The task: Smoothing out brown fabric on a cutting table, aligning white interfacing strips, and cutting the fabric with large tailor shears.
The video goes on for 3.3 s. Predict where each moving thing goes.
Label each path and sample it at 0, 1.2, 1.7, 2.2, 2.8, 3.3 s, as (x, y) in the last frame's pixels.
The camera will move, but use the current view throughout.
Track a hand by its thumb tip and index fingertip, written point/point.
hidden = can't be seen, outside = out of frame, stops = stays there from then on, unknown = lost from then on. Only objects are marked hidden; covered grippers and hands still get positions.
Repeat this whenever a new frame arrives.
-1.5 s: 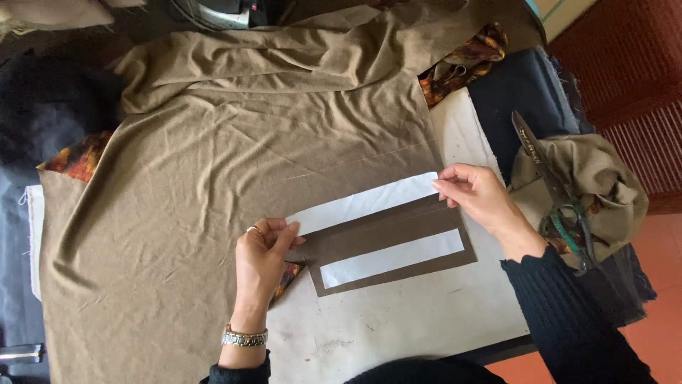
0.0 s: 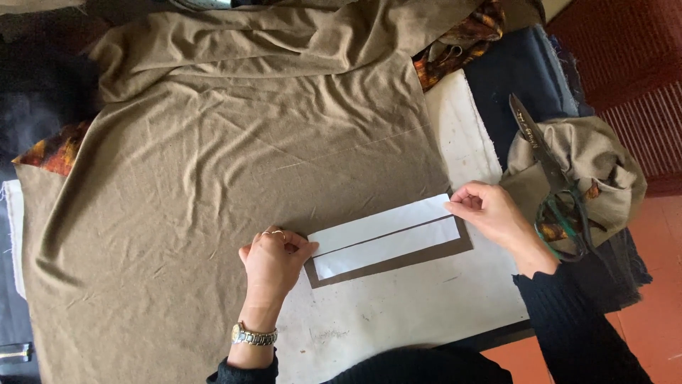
white interfacing strip: (379, 224) (378, 226) (377, 225) (378, 224) (378, 225) (372, 192)
left hand: (315, 250)/(307, 253) (313, 251)/(306, 254) (314, 251)/(307, 253) (315, 250)/(307, 254) (314, 250)/(306, 254) (306, 219)/(297, 223)
right hand: (449, 208)/(452, 208) (448, 212)/(452, 210) (448, 211)/(453, 210) (449, 211)/(453, 209) (447, 210)/(453, 209) (443, 178)/(447, 174)

